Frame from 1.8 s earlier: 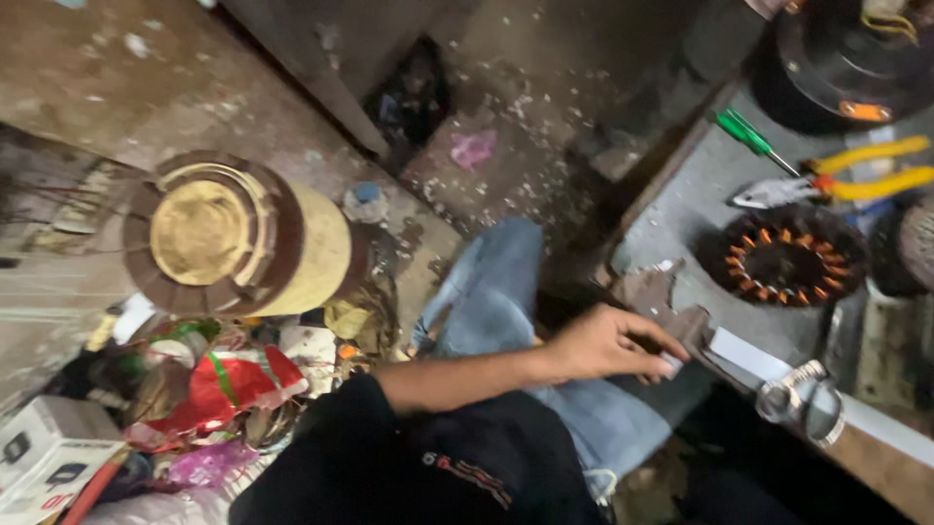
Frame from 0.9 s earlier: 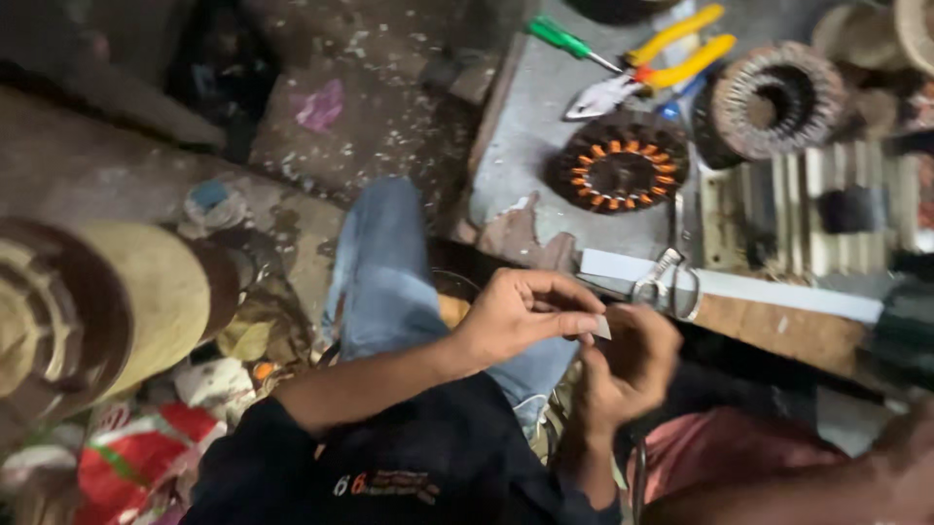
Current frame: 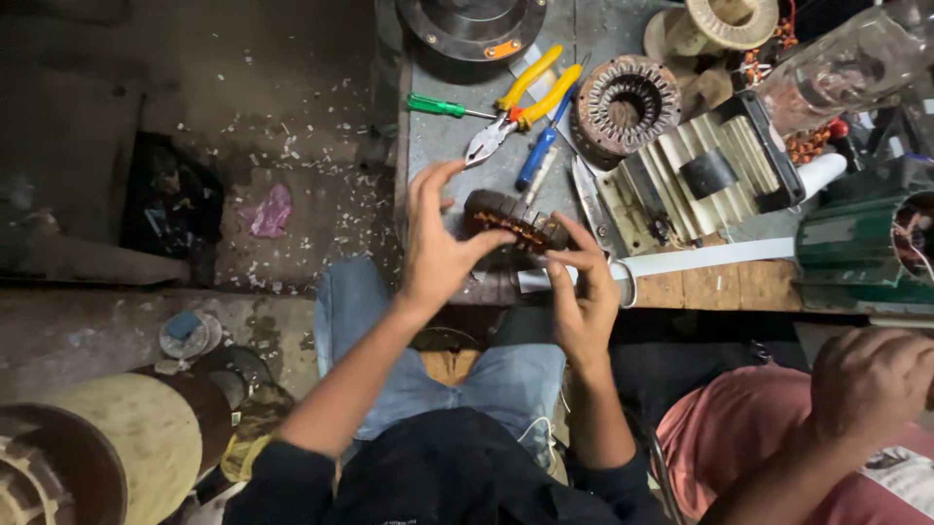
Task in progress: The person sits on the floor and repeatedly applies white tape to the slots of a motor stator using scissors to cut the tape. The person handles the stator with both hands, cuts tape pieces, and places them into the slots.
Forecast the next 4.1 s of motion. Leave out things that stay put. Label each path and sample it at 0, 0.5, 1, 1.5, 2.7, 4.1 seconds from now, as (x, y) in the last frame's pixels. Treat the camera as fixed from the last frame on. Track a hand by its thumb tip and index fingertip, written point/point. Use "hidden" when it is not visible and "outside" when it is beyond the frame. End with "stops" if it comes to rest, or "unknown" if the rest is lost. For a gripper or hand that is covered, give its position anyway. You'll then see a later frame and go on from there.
copper-wound stator with metal shaft: (514, 223) (514, 228) (513, 260) (512, 250) (504, 252) (499, 252)
small white insulation piece: (543, 258) (554, 257) (546, 282) (533, 276) stops
left hand: (506, 233)/(456, 164) (513, 239)/(533, 190) (515, 286)/(515, 230) (513, 283)/(516, 244) stops
right hand: (552, 260)/(551, 255) (561, 249)/(559, 247) (540, 270)/(550, 266) (533, 270)/(540, 267) (537, 281)/(534, 282) (537, 278)/(523, 272)

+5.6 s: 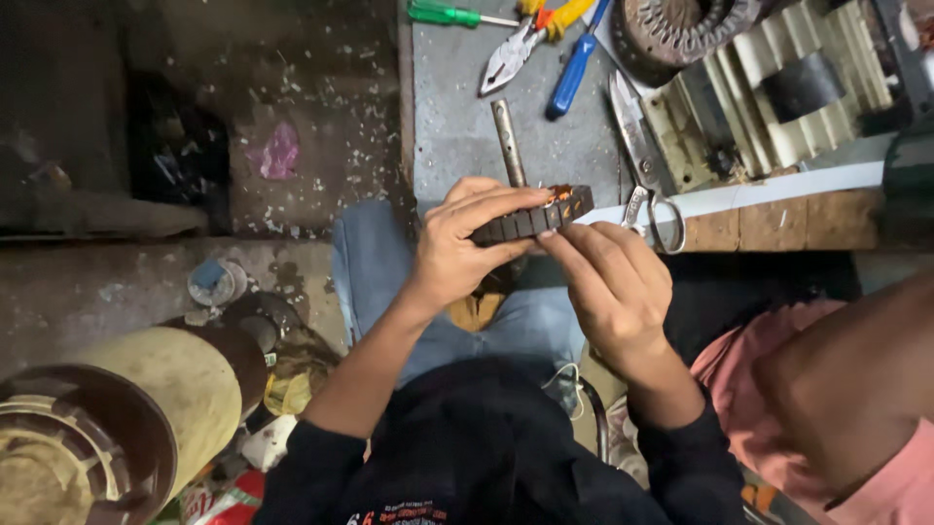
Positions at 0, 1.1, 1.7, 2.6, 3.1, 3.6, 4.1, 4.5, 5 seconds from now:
copper-wound stator with metal shaft: (528, 217) (526, 248) (529, 197) (527, 237) (525, 235) (530, 209) (537, 167) (535, 175) (527, 141)
small white insulation piece: (552, 230) (533, 247) (542, 197) hidden hidden hidden hidden hidden hidden
left hand: (531, 246)/(536, 194) (540, 283)/(512, 218) (539, 232)/(519, 179) (530, 278)/(513, 234) (526, 270)/(506, 221) (533, 247)/(532, 197) (531, 216)/(522, 158) (530, 214)/(524, 170) (530, 158)/(528, 125)
right hand: (571, 258)/(554, 229) (534, 249)/(557, 233) (548, 205)/(552, 215) (533, 249)/(555, 228) (535, 249)/(555, 228) (543, 214)/(551, 223) (551, 192)/(559, 193) (547, 197)/(555, 198) (613, 191)/(620, 164)

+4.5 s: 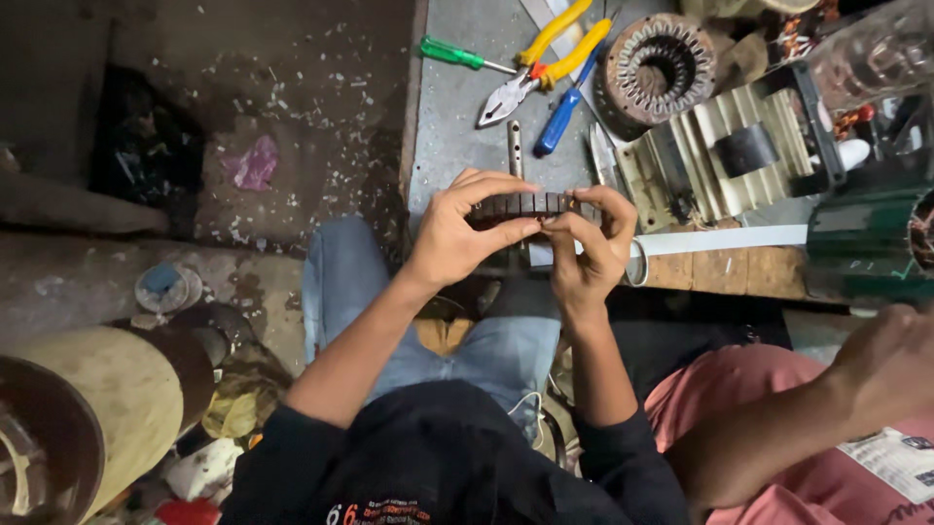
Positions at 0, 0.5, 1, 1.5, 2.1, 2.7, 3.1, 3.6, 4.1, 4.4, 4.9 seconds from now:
copper-wound stator with metal shaft: (525, 207) (523, 178) (531, 175) stops
large steel scissors: (607, 165) (607, 165) (645, 223) (676, 275) (536, 319) (540, 297) (539, 303) (540, 307) (631, 250) (627, 186) (606, 227)
long white insulation strip: (671, 242) (671, 242) (692, 248) (690, 240) (659, 248) (679, 253) stops
small white insulation piece: hidden hidden hidden hidden hidden (534, 259) (531, 258) (528, 257) (535, 265) (538, 262) (595, 290)
left hand: (533, 230)/(532, 190) (539, 180)/(537, 153) (541, 272)/(563, 259) (564, 278)/(567, 259) (537, 265)/(536, 239) (530, 260)/(538, 241) (534, 259)/(530, 223) (530, 264)/(529, 226) (534, 266)/(540, 248) (533, 268)/(544, 244) (572, 276)/(578, 233)
right hand: (545, 220)/(555, 220) (606, 220)/(615, 195) (629, 267)/(654, 228) (629, 332)/(672, 288) (516, 369)/(531, 305) (504, 348)/(530, 293) (505, 361)/(533, 296) (501, 355)/(535, 295) (576, 294)/(613, 266) (605, 246)/(651, 186) (604, 291)/(608, 282)

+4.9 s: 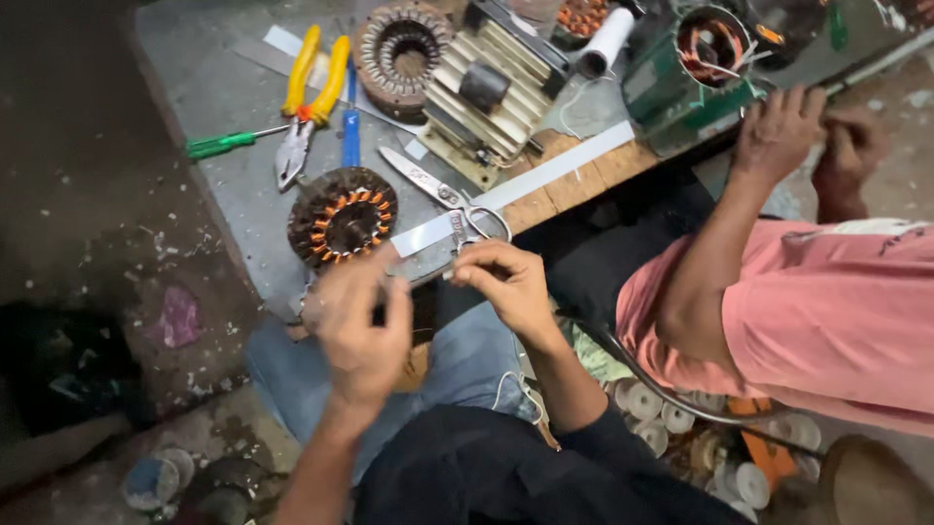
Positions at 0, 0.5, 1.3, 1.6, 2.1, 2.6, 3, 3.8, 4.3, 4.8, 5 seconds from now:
copper-wound stator with metal shaft: (343, 219) (348, 241) (380, 272) (382, 272) (380, 275) (378, 272) (380, 268) (379, 265) (379, 274) stops
small white insulation piece: (452, 271) (451, 259) (397, 279) (396, 277) (390, 277) (391, 270) (390, 268) (381, 276) (378, 283) stops
left hand: (405, 282)/(378, 247) (361, 258)/(330, 221) (388, 297)/(357, 252) (390, 297)/(359, 252) (380, 292)/(364, 258) (374, 287)/(357, 253) stops
right hand: (461, 268)/(459, 258) (456, 269)/(459, 252) (410, 276)/(401, 279) (416, 273)/(402, 275) (403, 273)/(401, 271) (399, 265)/(404, 265) (399, 265)/(398, 262) (387, 272)/(390, 275) (391, 280)/(382, 283) (398, 292)/(367, 286) (396, 290)/(368, 285)

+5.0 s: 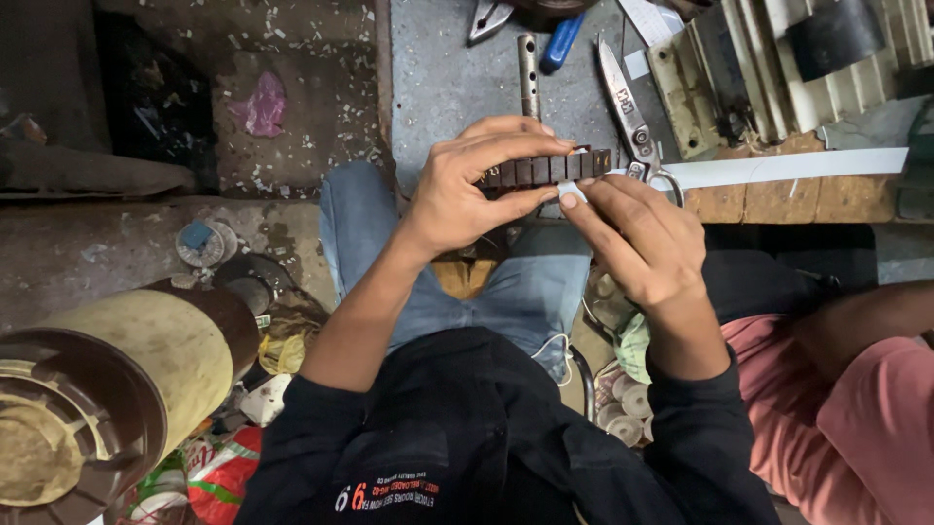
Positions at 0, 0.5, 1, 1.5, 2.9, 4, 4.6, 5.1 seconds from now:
copper-wound stator with metal shaft: (541, 169) (548, 154) (556, 142) (552, 146) (544, 178) (546, 169) (544, 161) (537, 153)
small white insulation piece: (569, 191) (583, 177) (601, 166) (597, 166) hidden hidden hidden hidden
left hand: (550, 194)/(560, 145) (551, 171)/(566, 120) (551, 166)/(563, 112) (551, 168)/(561, 116) (558, 228)/(523, 181) (561, 220)/(525, 172) (564, 195)/(528, 141) (552, 182)/(518, 132)
right hand: (583, 208)/(568, 190) (595, 213)/(599, 172) (597, 216)/(607, 165) (606, 213)/(598, 166) (553, 207)/(585, 177) (559, 196)/(585, 173) (563, 170)/(597, 179) (561, 170)/(579, 168)

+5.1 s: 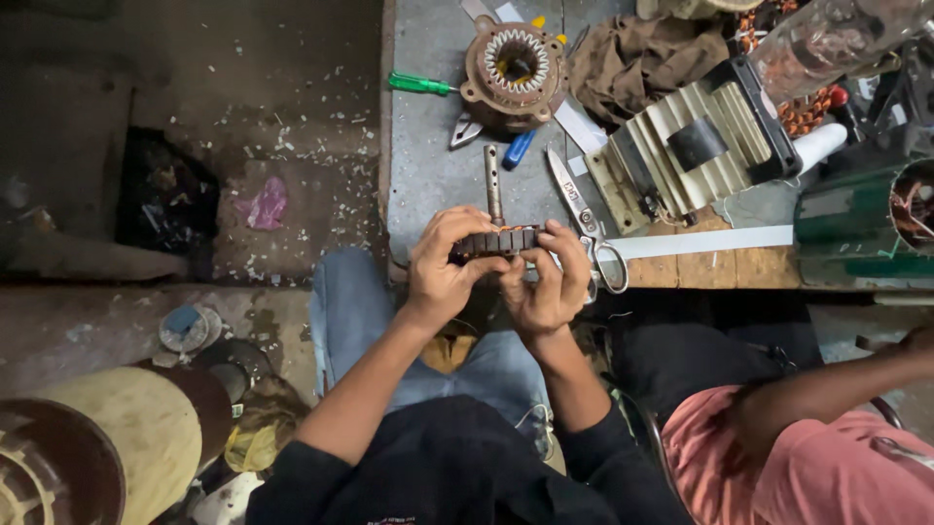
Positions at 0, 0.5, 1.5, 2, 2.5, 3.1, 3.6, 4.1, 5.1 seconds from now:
left hand: (511, 264)/(484, 226) (502, 250)/(473, 217) (501, 252)/(489, 208) (511, 270)/(506, 226) (511, 263)/(510, 225) (517, 269)/(514, 232) stops
right hand: (519, 256)/(533, 254) (696, 488)/(665, 499) (554, 267)/(562, 263) (538, 257)/(541, 251) (534, 254)/(533, 252) (613, 421)/(617, 427) (581, 331)/(590, 314) (537, 273)/(528, 274) (538, 271)/(523, 264)

